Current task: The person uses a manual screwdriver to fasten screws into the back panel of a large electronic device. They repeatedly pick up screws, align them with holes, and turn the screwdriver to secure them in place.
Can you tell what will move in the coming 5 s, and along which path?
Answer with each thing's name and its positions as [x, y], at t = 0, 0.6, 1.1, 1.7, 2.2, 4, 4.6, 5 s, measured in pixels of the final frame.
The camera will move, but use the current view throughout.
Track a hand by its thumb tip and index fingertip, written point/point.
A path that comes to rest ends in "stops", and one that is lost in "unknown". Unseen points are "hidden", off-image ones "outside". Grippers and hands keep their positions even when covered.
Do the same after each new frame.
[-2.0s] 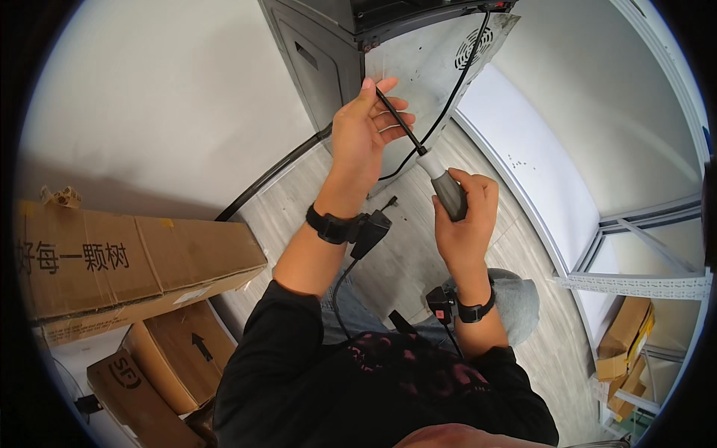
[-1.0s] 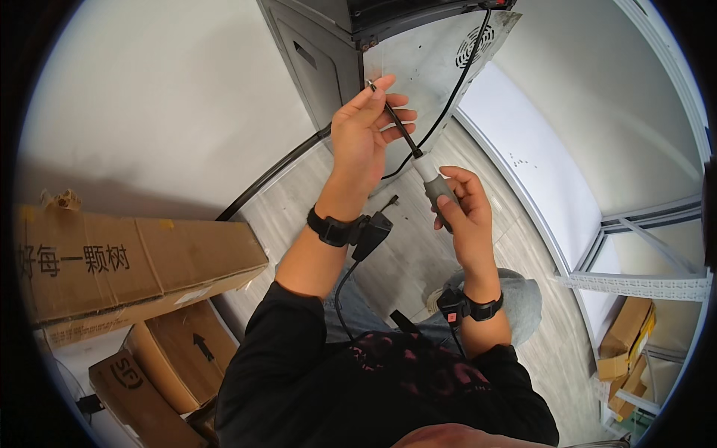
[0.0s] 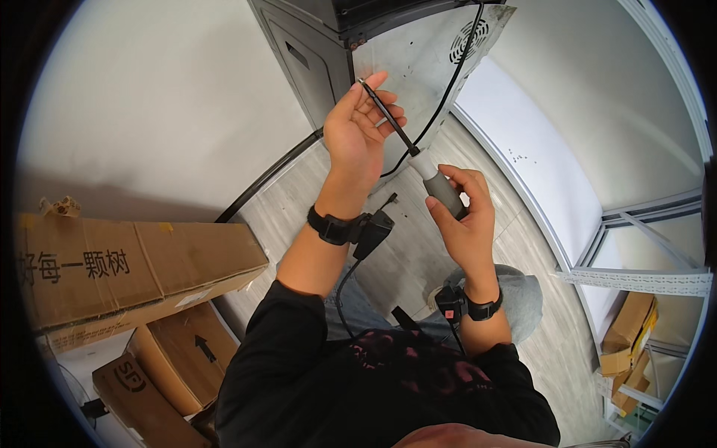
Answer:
screwdriver with gray handle and black shaft: [419, 158] [423, 157] [427, 153] [428, 153] [426, 153] [438, 159] [539, 159] [542, 184]
small silver screw: [361, 81] [360, 82] [362, 81] [363, 80] [364, 80] [368, 84] [480, 122] [516, 147]
left hand: [354, 87]/[384, 75] [352, 87]/[376, 81] [355, 86]/[382, 76] [362, 86]/[384, 74] [366, 87]/[387, 78] [367, 94]/[387, 81] [482, 122]/[491, 121] [513, 148]/[513, 149]
right hand: [432, 200]/[442, 169] [439, 198]/[452, 171] [456, 186]/[459, 168] [439, 193]/[457, 168] [441, 200]/[457, 168] [452, 200]/[463, 173] [560, 186]/[556, 170] [551, 200]/[549, 195]

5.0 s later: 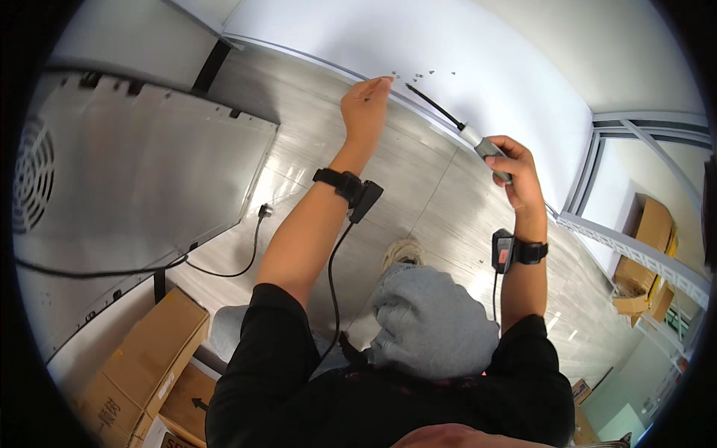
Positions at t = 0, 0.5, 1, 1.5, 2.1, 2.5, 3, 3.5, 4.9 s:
screwdriver with gray handle and black shaft: [465, 130] [484, 135] [397, 106] [136, 342] [144, 344] [145, 346] [139, 351] [147, 346] [152, 344]
small silver screw: hidden hidden hidden hidden hidden [91, 294] [90, 295] [97, 282] [100, 274]
left hand: [386, 82]/[391, 81] [427, 92]/[428, 87] [315, 102]/[333, 85] [99, 306]/[100, 287] [96, 304]/[97, 277] [94, 306]/[95, 278] [94, 309]/[98, 287] [103, 311]/[108, 303] [113, 318]/[112, 294]
right hand: [490, 160]/[485, 145] [498, 163]/[497, 151] [442, 142]/[430, 113] [189, 399]/[154, 364] [184, 387]/[174, 362] [185, 385]/[176, 363] [182, 390]/[161, 380] [192, 386]/[174, 356] [191, 381]/[178, 345]

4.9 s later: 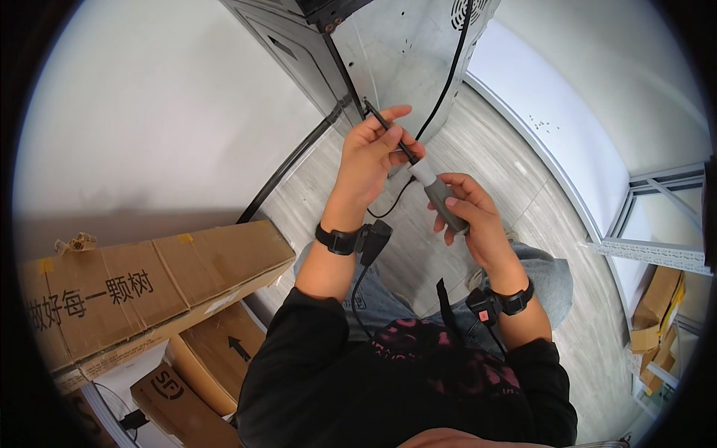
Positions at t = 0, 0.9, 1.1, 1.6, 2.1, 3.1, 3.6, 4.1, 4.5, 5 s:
screwdriver with gray handle and black shaft: [418, 166] [444, 168] [499, 155] [572, 149] [564, 181] [483, 140] [418, 172] [419, 168] stops
small silver screw: [365, 100] [371, 107] [414, 104] [530, 117] hidden hidden hidden hidden hidden hidden
left hand: [394, 124]/[405, 110] [369, 111]/[388, 100] [417, 101]/[428, 98] [535, 109]/[536, 112] [535, 133]/[536, 130] [411, 121]/[432, 119] [371, 132]/[382, 121] [375, 130]/[381, 116] stops
right hand: [440, 211]/[439, 179] [464, 215]/[469, 181] [526, 203]/[525, 168] [589, 172]/[583, 162] [573, 198]/[568, 193] [525, 158]/[511, 138] [453, 195]/[443, 185] [455, 189]/[441, 182] [459, 188]/[444, 183] [461, 187]/[444, 185]

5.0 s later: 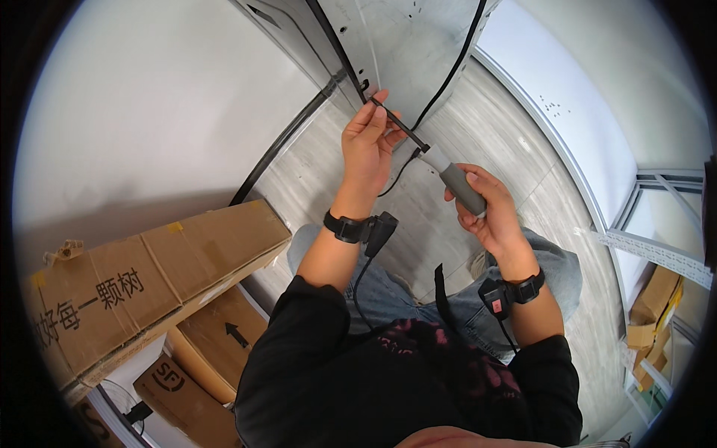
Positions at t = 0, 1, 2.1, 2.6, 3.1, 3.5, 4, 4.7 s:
screwdriver with gray handle and black shaft: [430, 153] [422, 153] [425, 151] [424, 150] [419, 156] [420, 154] [418, 157] [569, 128]
small silver screw: [371, 97] [367, 98] [365, 96] [363, 97] [364, 96] [362, 96] [355, 101] [487, 84]
left hand: [378, 108]/[385, 93] [382, 109]/[382, 94] [387, 105]/[386, 91] [382, 105]/[386, 93] [380, 105]/[382, 92] [362, 104]/[380, 90] [357, 104]/[377, 94] [504, 82]/[512, 85]
right hand: [472, 174]/[452, 169] [449, 202]/[449, 171] [447, 190]/[450, 160] [447, 187]/[454, 157] [446, 190]/[440, 167] [440, 191]/[441, 168] [434, 194]/[443, 170] [588, 157]/[584, 144]

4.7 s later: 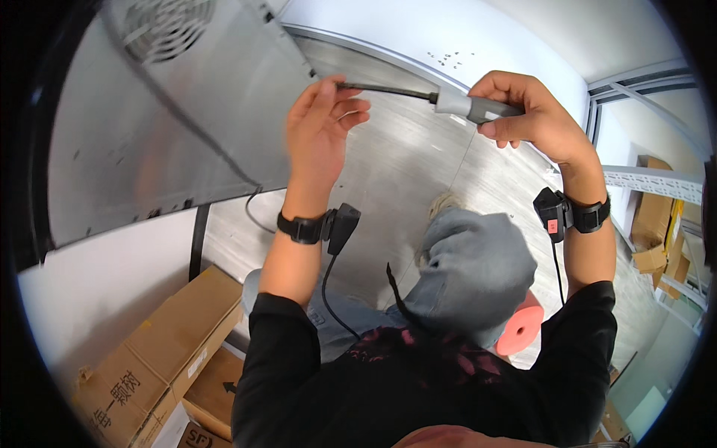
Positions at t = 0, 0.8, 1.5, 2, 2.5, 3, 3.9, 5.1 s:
screwdriver with gray handle and black shaft: [440, 100] [473, 116] [380, 103] [305, 181] [291, 206] [299, 201] stops
left hand: [323, 87]/[342, 81] [430, 55]/[432, 52] [313, 110]/[328, 102] [250, 176]/[264, 163] [248, 183]/[252, 170] [247, 178]/[253, 167] [242, 177]/[249, 172] [253, 176]/[254, 165]
right hand: [485, 128]/[475, 110] [485, 132]/[482, 127] [414, 116]/[403, 104] [342, 203]/[338, 191] [325, 235]/[323, 219] [335, 220]/[327, 211] [336, 208]/[327, 206] [319, 227]/[319, 206]

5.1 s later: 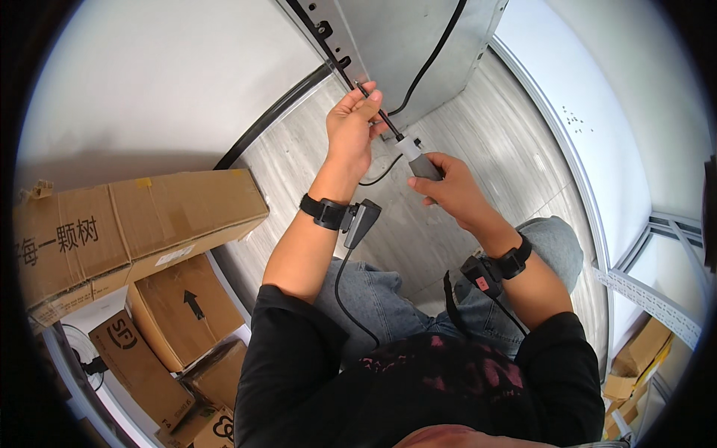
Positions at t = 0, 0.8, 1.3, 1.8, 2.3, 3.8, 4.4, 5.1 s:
screwdriver with gray handle and black shaft: [403, 142] [398, 147] [402, 143] [401, 144] [400, 147] [582, 189] [567, 204] [557, 170]
small silver screw: [357, 83] [356, 83] [353, 83] [352, 82] [354, 83] [563, 119] hidden hidden
left hand: [374, 94]/[377, 87] [368, 93]/[375, 85] [350, 96]/[367, 85] [351, 89]/[367, 84] [352, 90]/[367, 85] [571, 120]/[569, 126] [566, 126]/[566, 122] [531, 128]/[536, 134]
right hand: [411, 180]/[415, 162] [412, 184]/[405, 170] [408, 185]/[411, 170] [407, 181]/[421, 161] [411, 181]/[416, 165] [592, 208]/[579, 201] [574, 222]/[565, 214] [569, 186]/[557, 179]

